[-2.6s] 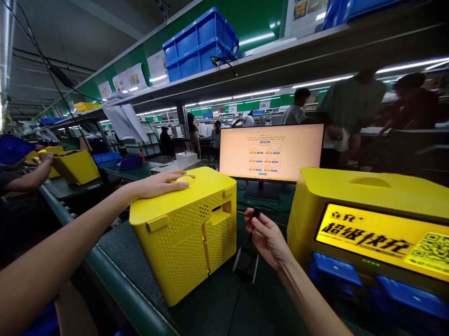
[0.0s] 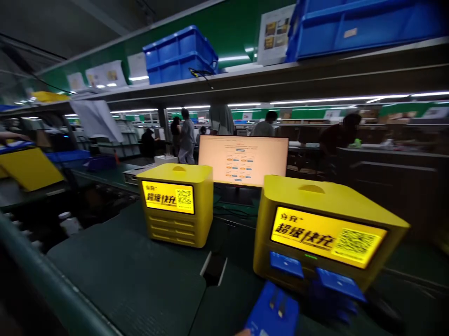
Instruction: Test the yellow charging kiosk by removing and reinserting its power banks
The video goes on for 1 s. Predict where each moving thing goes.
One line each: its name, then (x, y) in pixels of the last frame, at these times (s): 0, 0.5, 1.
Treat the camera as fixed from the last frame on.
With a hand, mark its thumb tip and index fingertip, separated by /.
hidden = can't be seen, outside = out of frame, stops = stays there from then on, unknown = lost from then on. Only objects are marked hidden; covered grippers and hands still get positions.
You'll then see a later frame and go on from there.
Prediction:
blue power bank: (272, 313) (137, 251) (147, 237)
left hand: (229, 279)/(237, 276) (127, 260)/(129, 274) (137, 230)/(135, 246)

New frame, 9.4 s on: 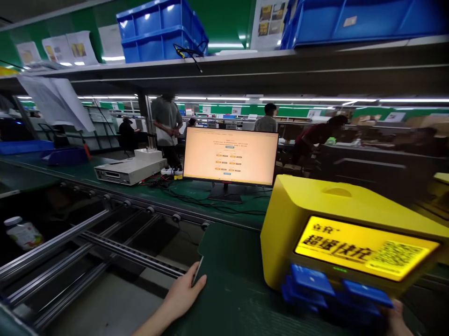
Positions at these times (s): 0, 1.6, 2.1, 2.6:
yellow charging kiosk: (344, 247) hidden (286, 232) (290, 229)
dark green conveyor pallet: (246, 294) (380, 306) stops

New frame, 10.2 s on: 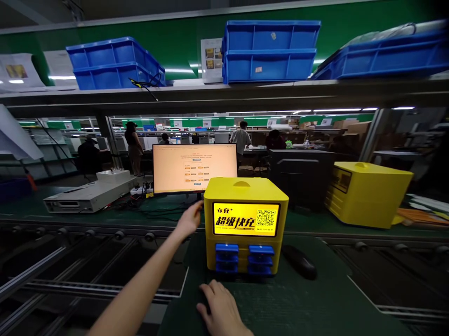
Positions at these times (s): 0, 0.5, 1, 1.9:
left hand: (199, 212)/(202, 205) (201, 287)/(208, 272) (202, 283)/(208, 274) (210, 271)/(205, 250)
right hand: (205, 308)/(200, 291) outside/(195, 309) (201, 324)/(195, 306) (267, 273)/(273, 280)

